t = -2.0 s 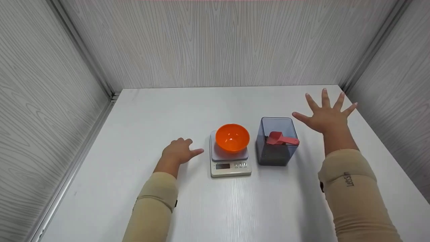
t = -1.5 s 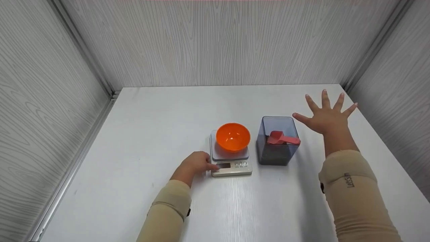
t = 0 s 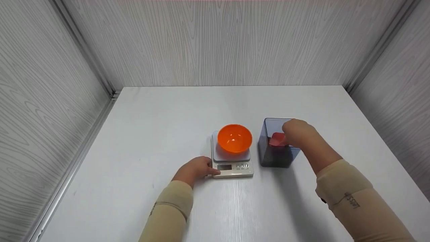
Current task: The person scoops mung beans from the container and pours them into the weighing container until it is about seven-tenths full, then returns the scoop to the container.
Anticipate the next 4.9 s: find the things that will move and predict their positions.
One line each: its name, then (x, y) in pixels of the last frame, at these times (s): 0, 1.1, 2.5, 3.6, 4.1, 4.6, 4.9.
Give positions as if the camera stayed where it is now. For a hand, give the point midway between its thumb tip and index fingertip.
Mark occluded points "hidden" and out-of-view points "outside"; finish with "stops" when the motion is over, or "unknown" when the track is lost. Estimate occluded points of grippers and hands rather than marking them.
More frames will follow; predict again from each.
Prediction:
red plastic scoop: (279, 139) (282, 143) (277, 145) (281, 141) (283, 140) (286, 139) (288, 138)
right hand: (285, 136) (285, 133) (279, 142) (286, 137) (291, 136) (296, 136) (299, 137)

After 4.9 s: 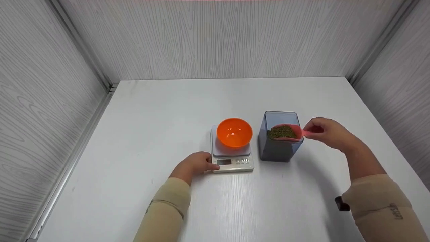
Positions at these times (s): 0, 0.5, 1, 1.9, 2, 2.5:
red plastic scoop: (290, 132) (290, 132) (283, 125) (258, 124) stops
right hand: (300, 131) (300, 132) (291, 125) (268, 123) stops

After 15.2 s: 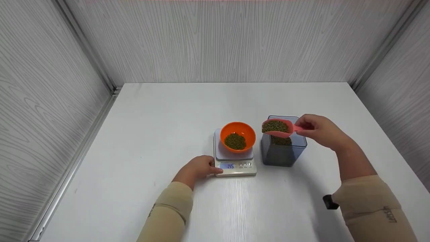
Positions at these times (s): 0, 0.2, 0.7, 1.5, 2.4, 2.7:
red plastic scoop: (282, 128) (276, 127) (270, 127) (268, 127) stops
right hand: (292, 127) (286, 126) (280, 125) (279, 124) (277, 123) (276, 122)

